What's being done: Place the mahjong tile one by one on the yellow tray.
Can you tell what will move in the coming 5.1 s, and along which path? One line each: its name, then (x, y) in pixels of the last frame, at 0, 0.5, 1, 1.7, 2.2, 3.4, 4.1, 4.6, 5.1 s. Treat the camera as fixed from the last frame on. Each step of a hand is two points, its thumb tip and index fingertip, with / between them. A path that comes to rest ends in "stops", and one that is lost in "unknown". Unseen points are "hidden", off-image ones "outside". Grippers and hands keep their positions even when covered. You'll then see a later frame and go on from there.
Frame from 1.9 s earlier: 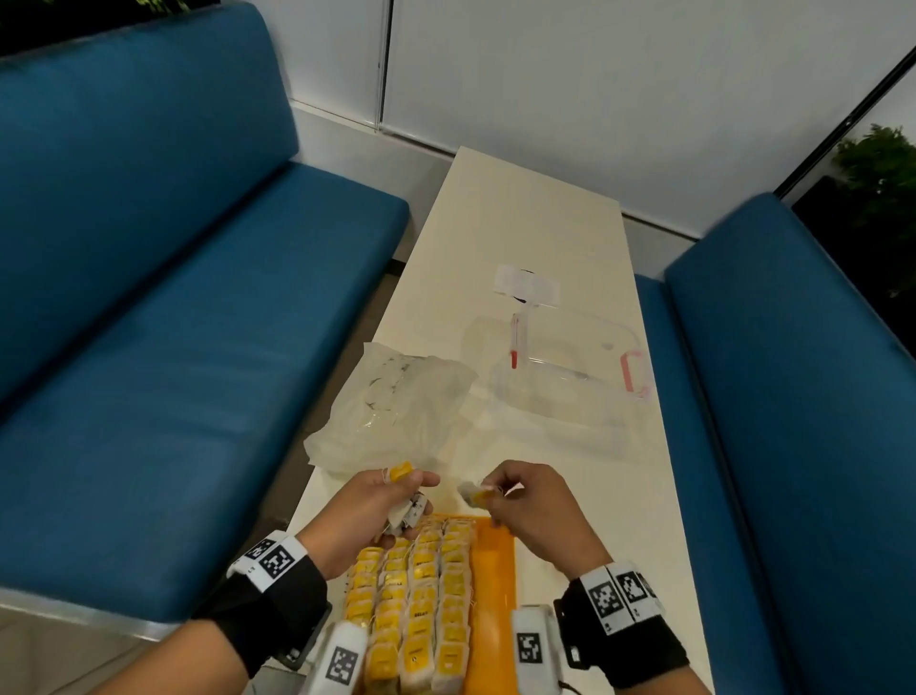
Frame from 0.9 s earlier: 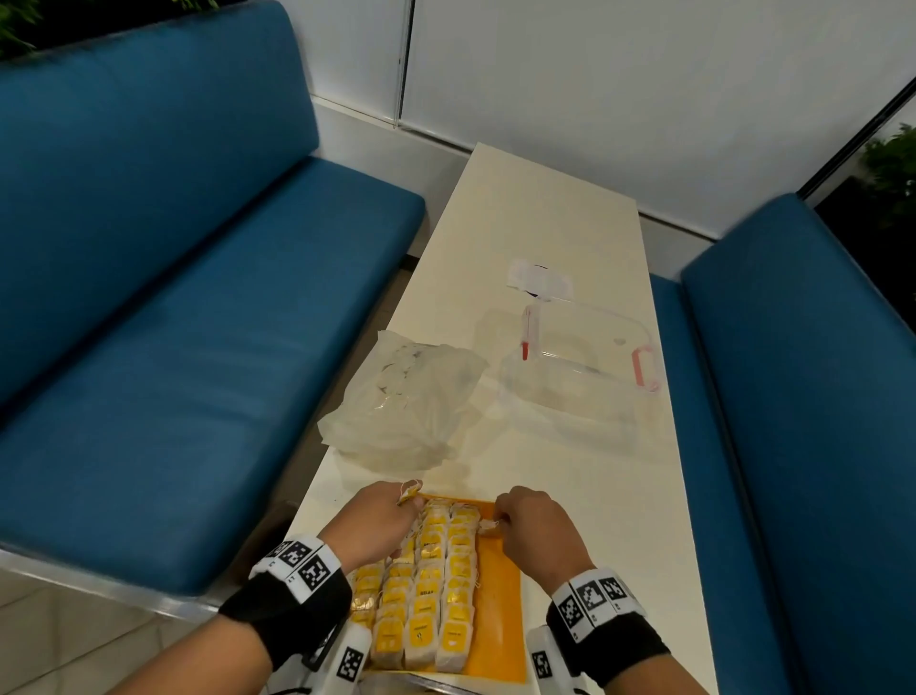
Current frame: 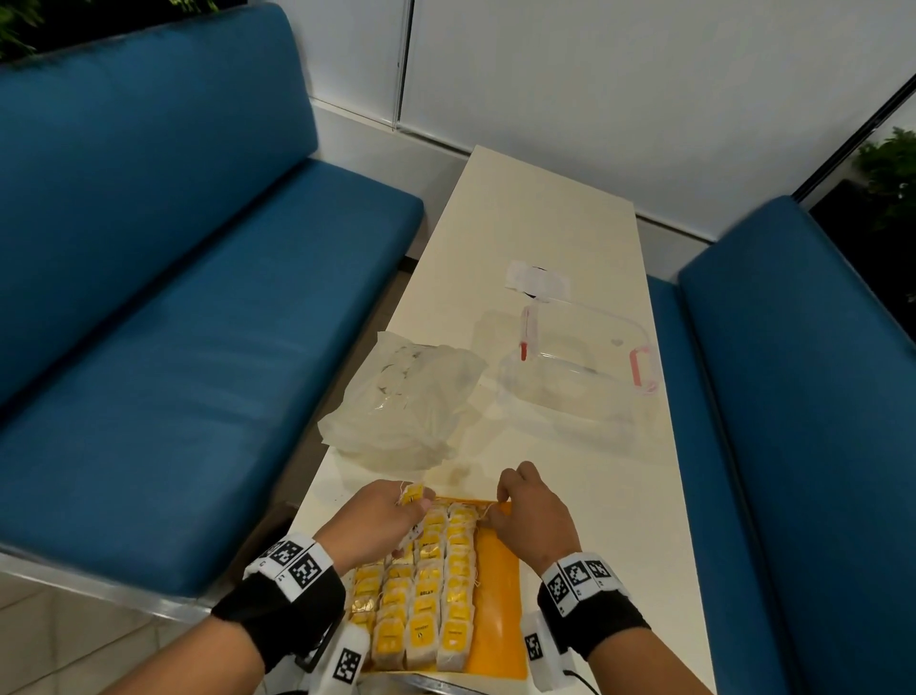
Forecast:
handful of yellow-and-white mahjong tiles: (414, 499) (438, 521) (432, 515) (417, 515) (417, 513) (423, 543) (416, 529) (419, 526) (422, 519)
yellow-and-white mahjong tile: hidden (448, 512) (466, 498) (486, 538) (486, 522) hidden hidden hidden hidden
yellow-and-white mahjong tile: hidden hidden hidden hidden hidden (463, 517) (488, 542) (488, 542) (486, 533)
left hand: (428, 493)/(437, 503) (465, 526)/(463, 540) (455, 515)/(462, 490) (435, 509)/(429, 475) (439, 500)/(442, 485) (464, 512)/(460, 527) (438, 499)/(436, 480) (440, 496)/(439, 485) (439, 469)/(453, 487)
right hand: (493, 503)/(503, 495) (460, 509)/(456, 506) (485, 492)/(476, 491) (496, 521)/(483, 522) (490, 508)/(497, 509) (476, 507)/(467, 498) (504, 534)/(496, 537) (500, 527)/(488, 525) (495, 509)/(485, 504)

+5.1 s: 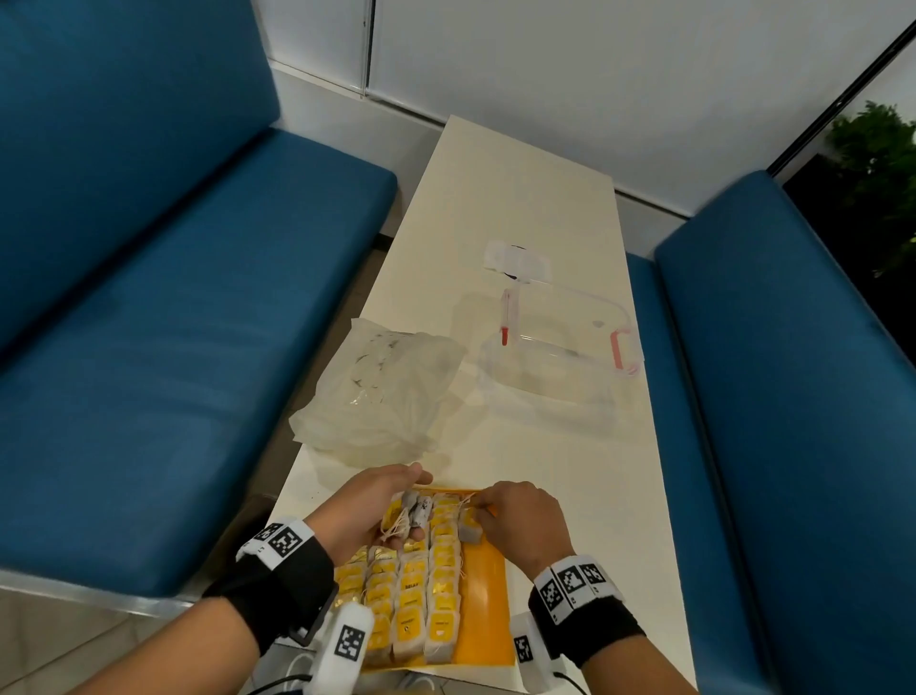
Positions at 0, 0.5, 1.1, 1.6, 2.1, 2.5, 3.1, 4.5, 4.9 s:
handful of yellow-and-white mahjong tiles: (404, 516) (422, 503) (425, 505) (436, 509) (406, 531) (404, 528) (405, 522) (410, 526) (407, 504)
yellow-and-white mahjong tile: hidden hidden hidden (458, 471) (473, 521) (474, 546) (472, 536) (472, 533) hidden
yellow-and-white mahjong tile: hidden hidden hidden hidden hidden hidden hidden (461, 487) (472, 549)
left hand: (420, 464)/(435, 482) (431, 448)/(453, 478) (425, 425)/(463, 474) (456, 484)/(465, 481) (430, 499)/(430, 468) (429, 495)/(426, 477) (418, 477)/(428, 475) (435, 510)/(439, 505) (416, 497)/(425, 473)
right hand: (479, 501)/(468, 495) (432, 515)/(421, 486) (443, 491)/(438, 484) (471, 469)/(475, 470) (495, 500)/(488, 505) (480, 530)/(477, 533) (479, 507)/(480, 506) (480, 479)/(475, 478) (492, 546)/(478, 548)

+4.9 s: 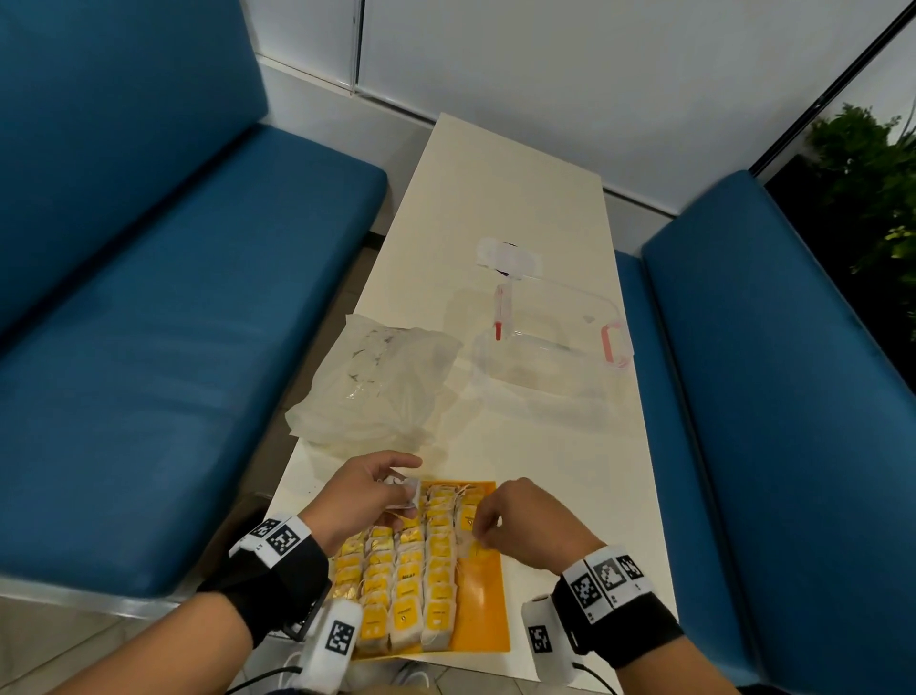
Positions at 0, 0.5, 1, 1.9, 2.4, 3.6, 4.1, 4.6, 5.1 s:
yellow-and-white mahjong tile: hidden hidden hidden (460, 503) (444, 542) (456, 515) (458, 503) (478, 586) (465, 563)
left hand: (414, 489)/(422, 465) (405, 476)/(422, 471) (404, 467)/(425, 469) (420, 487)/(440, 481) (399, 491)/(420, 478) (450, 522)/(461, 507) (455, 501)/(456, 501) (426, 500)/(423, 461) (423, 498)/(425, 468)
right hand: (489, 535)/(475, 537) (480, 521)/(467, 524) (473, 510)/(466, 500) (445, 495)/(439, 487) (474, 501)/(466, 503) (463, 509)/(464, 515) (464, 495)/(461, 493) (489, 557)/(474, 561) (476, 532)/(467, 534)

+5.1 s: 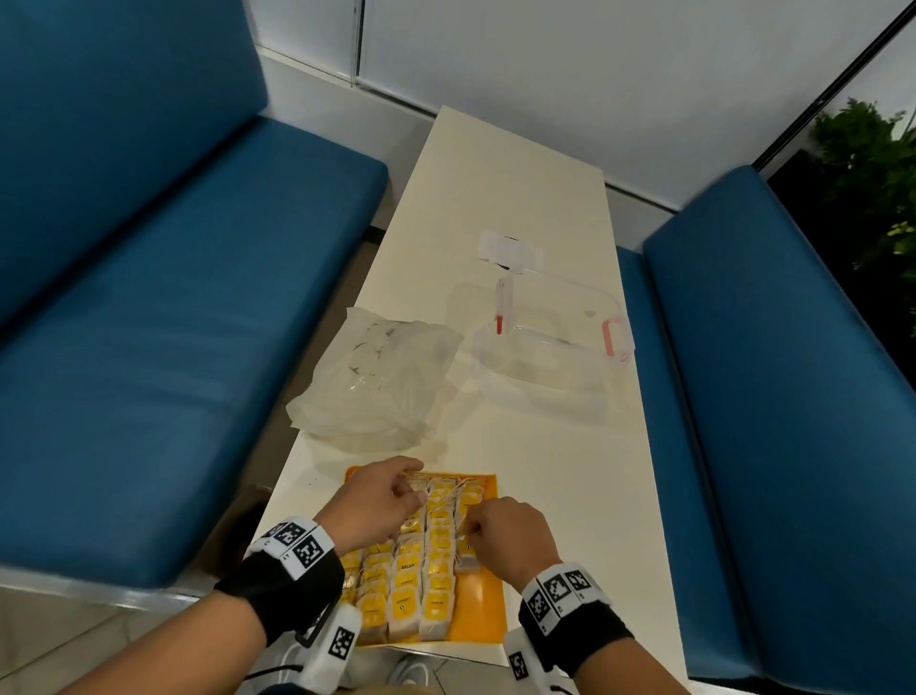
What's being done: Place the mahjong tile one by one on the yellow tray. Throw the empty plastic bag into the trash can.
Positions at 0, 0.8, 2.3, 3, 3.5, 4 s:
yellow tray: (418, 556) (418, 556) (418, 556) (426, 553) (470, 558) (470, 558)
translucent plastic bag: (374, 378) (374, 378) (374, 378) (374, 378) (374, 378) (355, 375)
yellow-and-white mahjong tile: (467, 553) hidden hidden (479, 538) (479, 538) hidden
yellow-and-white mahjong tile: hidden (401, 479) (456, 564) (478, 552) (478, 552) hidden
left hand: (424, 490)/(425, 461) (407, 419)/(447, 448) (363, 496)/(374, 485) (364, 507)/(358, 471) (359, 457)/(359, 462) (303, 425)/(308, 397)
right hand: (476, 524)/(467, 527) (407, 502)/(420, 477) (483, 546)/(473, 547) (498, 519)/(508, 504) (529, 493)/(550, 468) (367, 415)/(365, 375)

